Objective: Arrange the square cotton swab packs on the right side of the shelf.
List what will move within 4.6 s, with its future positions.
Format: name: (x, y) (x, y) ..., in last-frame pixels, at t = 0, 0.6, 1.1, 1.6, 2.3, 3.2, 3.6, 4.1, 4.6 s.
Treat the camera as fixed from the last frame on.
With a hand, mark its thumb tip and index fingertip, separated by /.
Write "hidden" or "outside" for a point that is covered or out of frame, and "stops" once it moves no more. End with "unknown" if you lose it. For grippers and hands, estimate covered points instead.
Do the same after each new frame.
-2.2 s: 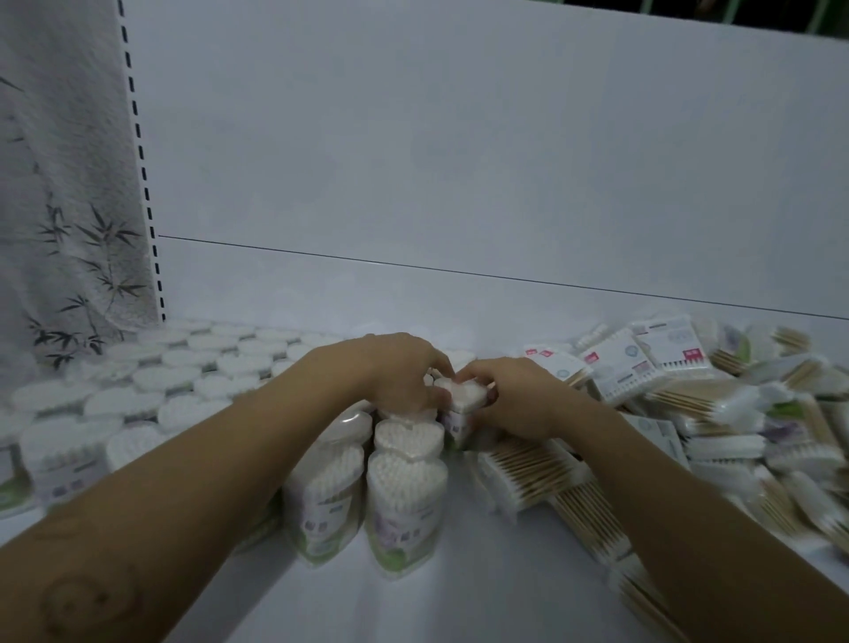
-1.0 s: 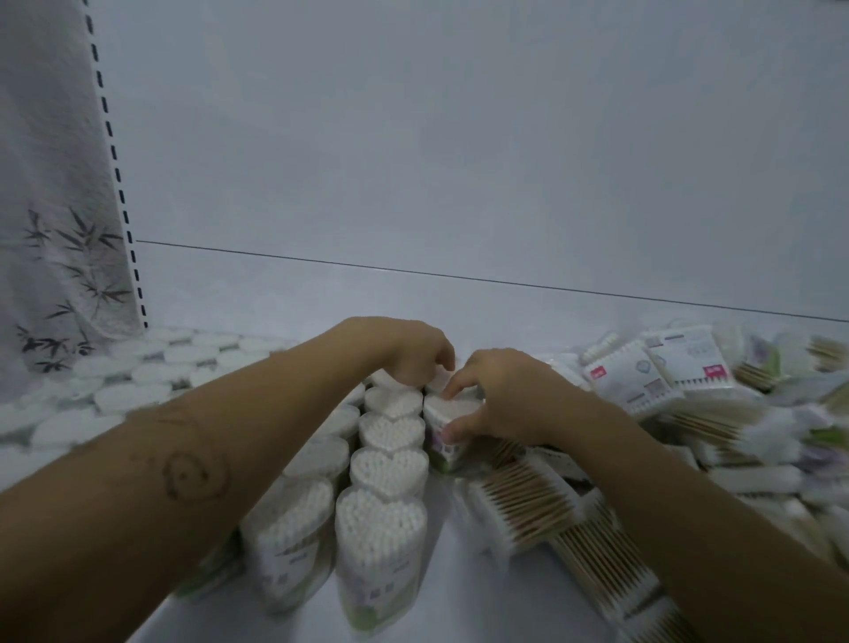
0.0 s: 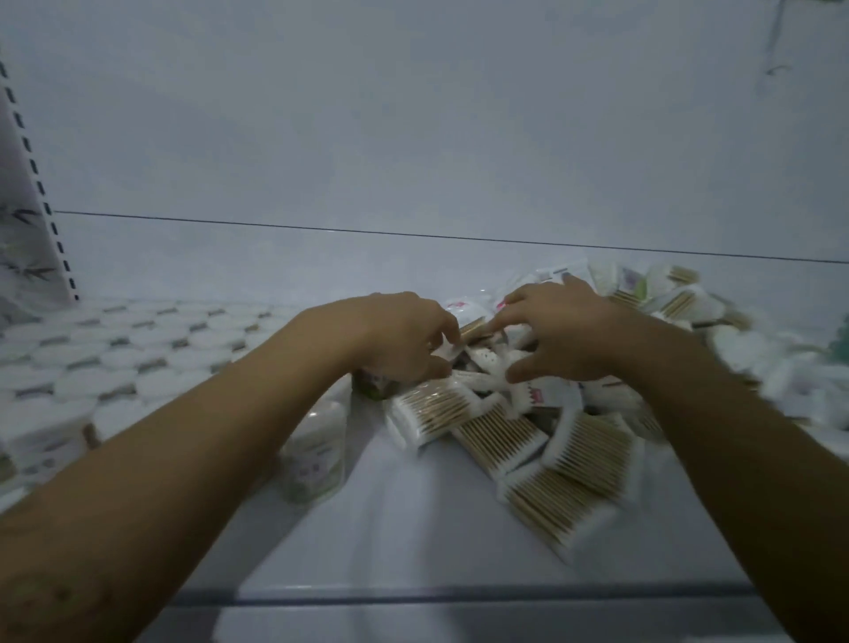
heart-shaped cotton swab tub: (624, 284) (624, 284) (624, 284) (624, 284) (611, 271) (638, 239) (614, 222) (430, 335) (389, 363)
left hand: (457, 362)/(465, 335) (613, 367)/(601, 337) (581, 365)/(571, 317) (526, 342)/(517, 288) (599, 304)/(582, 251) (649, 295)/(635, 250) (632, 277)/(583, 189) (401, 345)/(382, 304) (365, 404)/(344, 361)
right hand: (495, 372)/(475, 323) (640, 374)/(623, 303) (637, 365)/(623, 295) (525, 345)/(511, 286) (628, 282)/(605, 249) (627, 258)/(645, 203) (599, 231)/(618, 183) (420, 326)/(442, 287) (391, 364)/(418, 332)

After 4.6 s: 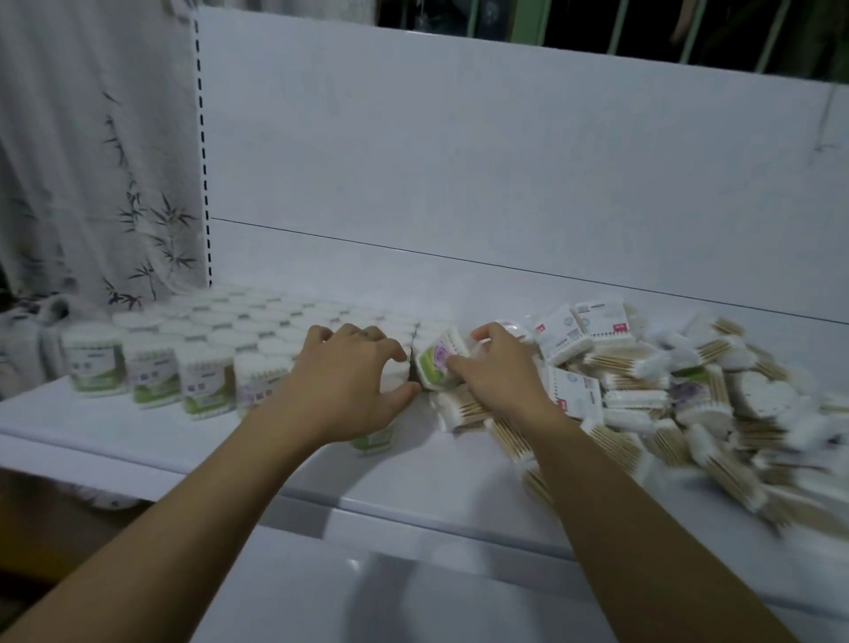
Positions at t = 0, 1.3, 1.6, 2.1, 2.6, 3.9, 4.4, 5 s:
heart-shaped cotton swab tub: (442, 358) (444, 319) (437, 315) (427, 337) (436, 342) (436, 382) (435, 384) (427, 377)
clear square pack of wooden swabs: (460, 408) (460, 408) (460, 408) (460, 408) (471, 440) (536, 452) (524, 446) (524, 446)
left hand: (423, 377)/(410, 348) (455, 372)/(441, 257) (454, 368)/(448, 261) (437, 337)/(421, 296) (440, 346)/(431, 308) (435, 372)/(431, 350) (440, 371)/(425, 352) (556, 413)/(545, 380)
right hand: (444, 357)/(468, 337) (447, 297)/(446, 288) (434, 370)/(437, 273) (437, 370)/(428, 281) (428, 416)/(436, 403) (479, 427)/(493, 429) (475, 392)/(466, 386) (578, 407)/(568, 365)

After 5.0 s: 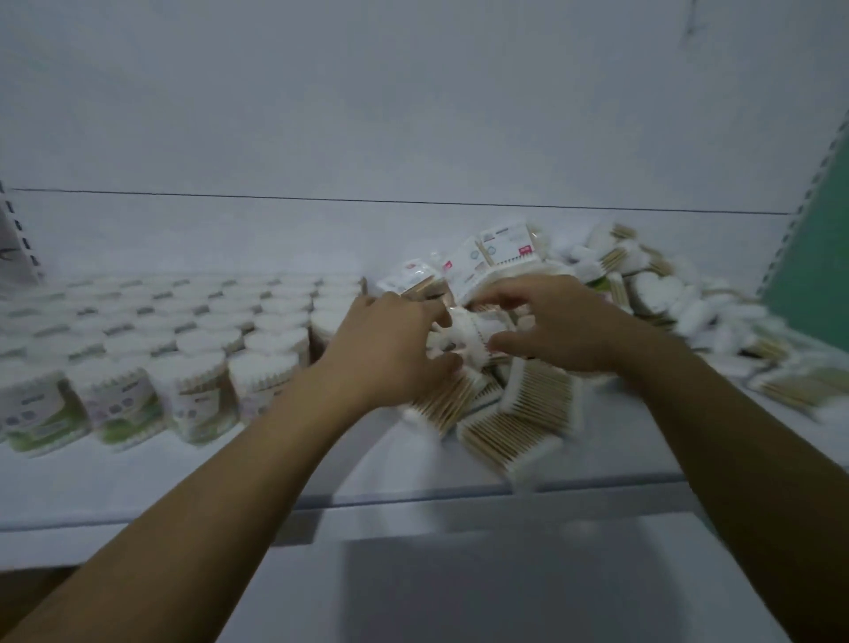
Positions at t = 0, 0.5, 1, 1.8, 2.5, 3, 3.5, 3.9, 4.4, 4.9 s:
heart-shaped cotton swab tub: (610, 292) (610, 292) (610, 290) (659, 268) (384, 312) (338, 370) (325, 360) (329, 365) stops
left hand: (464, 351)/(451, 318) (604, 353)/(577, 324) (623, 330)/(602, 298) (676, 300)/(642, 237) (369, 341)/(302, 252) (301, 420)/(251, 334) (289, 414)/(238, 338) (286, 420)/(246, 355) (278, 426)/(258, 371) (277, 428)/(261, 367)
right hand: (486, 341)/(471, 297) (626, 362)/(634, 320) (594, 299)/(624, 284) (670, 215)/(655, 232) (359, 309)/(382, 268) (323, 369)/(345, 326) (314, 388)/(328, 334) (319, 401)/(335, 336) (328, 383)/(331, 321) (325, 385)/(362, 303)

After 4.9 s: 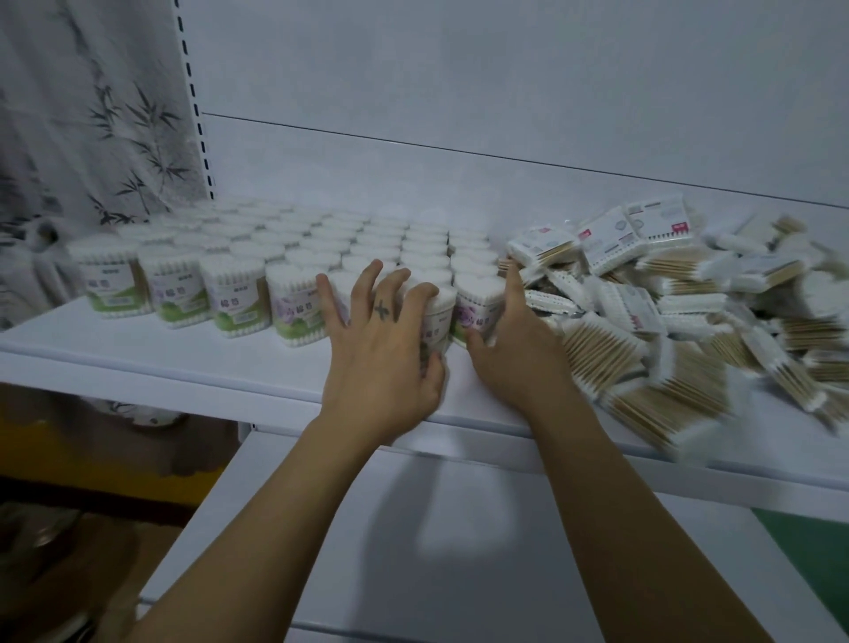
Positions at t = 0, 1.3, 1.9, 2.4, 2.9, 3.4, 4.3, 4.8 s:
heart-shaped cotton swab tub: (478, 308) (480, 285) (488, 291) (488, 291) (488, 291) (488, 291) hidden hidden
left hand: (436, 352)/(427, 295) (498, 313)/(487, 272) (489, 310)/(489, 277) (503, 297)/(490, 245) (582, 284)/(568, 233) (727, 301)/(704, 255) (839, 373)/(817, 332) (846, 316)/(818, 285)
right hand: (468, 326)/(516, 255) (507, 269)/(466, 250) (506, 278)/(472, 270) (524, 288)/(502, 246) (630, 302)/(620, 237) (757, 317)/(749, 257) (843, 409)/(827, 344) (834, 313)/(842, 262)

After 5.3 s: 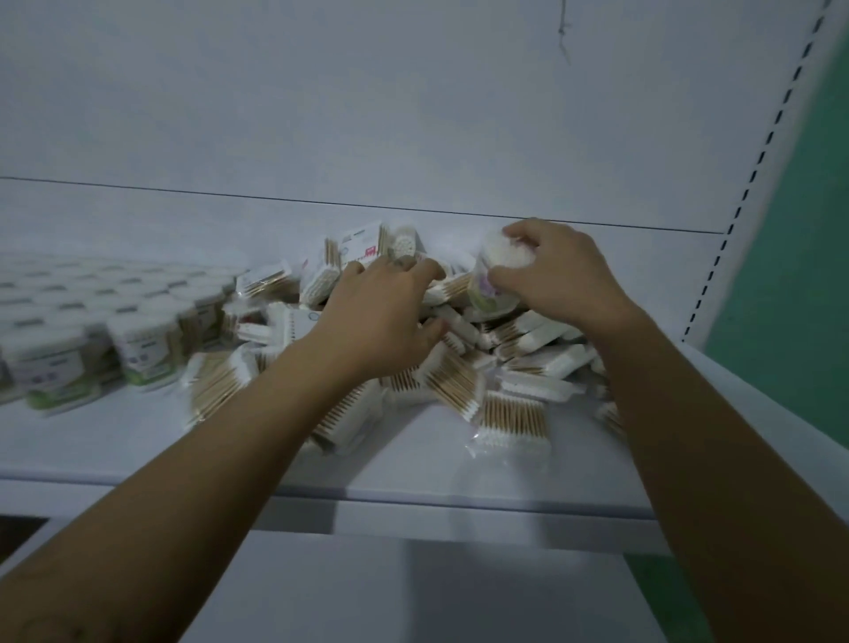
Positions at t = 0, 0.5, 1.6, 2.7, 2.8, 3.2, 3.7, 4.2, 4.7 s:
heart-shaped cotton swab tub: (499, 274) (358, 294) (101, 366) (127, 374) (129, 371) (126, 368) (112, 370) stops
left hand: (451, 311)/(441, 264) (369, 336)/(339, 266) (22, 368)/(24, 324) (42, 388)/(34, 352) (44, 388)/(33, 352) (49, 393)/(63, 337) (42, 404)/(58, 336) (61, 309)/(86, 268) (181, 284)/(183, 255)
right hand: (486, 270)/(501, 227) (362, 255)/(362, 257) (37, 387)/(94, 340) (80, 403)/(140, 333) (88, 402)/(144, 329) (78, 395)/(133, 320) (53, 396)/(152, 307) (155, 328)/(148, 258) (198, 337)/(237, 283)

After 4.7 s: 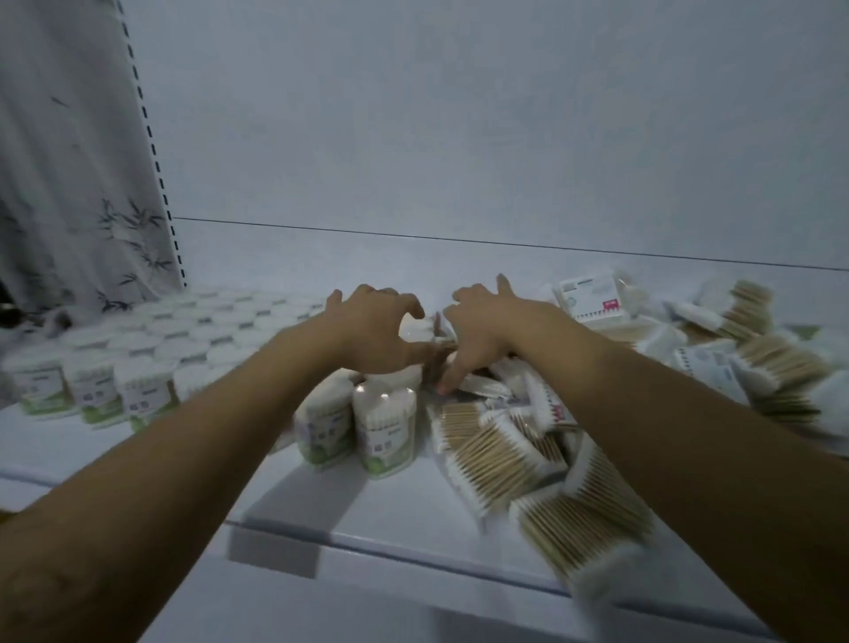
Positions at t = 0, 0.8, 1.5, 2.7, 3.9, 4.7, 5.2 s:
square swab pack with red logo: hidden hidden (518, 334) (344, 325) stops
square swab pack with red logo: hidden hidden hidden hidden (464, 286) (415, 295) (385, 300)
left hand: (439, 341)/(422, 306) (461, 339)/(440, 314) (514, 356)/(509, 314) (354, 330)/(343, 276) (417, 298)/(418, 264) (466, 347)/(467, 308) (532, 363)/(511, 337)
right hand: (440, 392)/(452, 330) (481, 360)/(500, 346) (510, 332)/(510, 321) (381, 321)/(382, 288) (459, 267)/(481, 263) (508, 334)/(498, 303) (548, 342)/(543, 312)

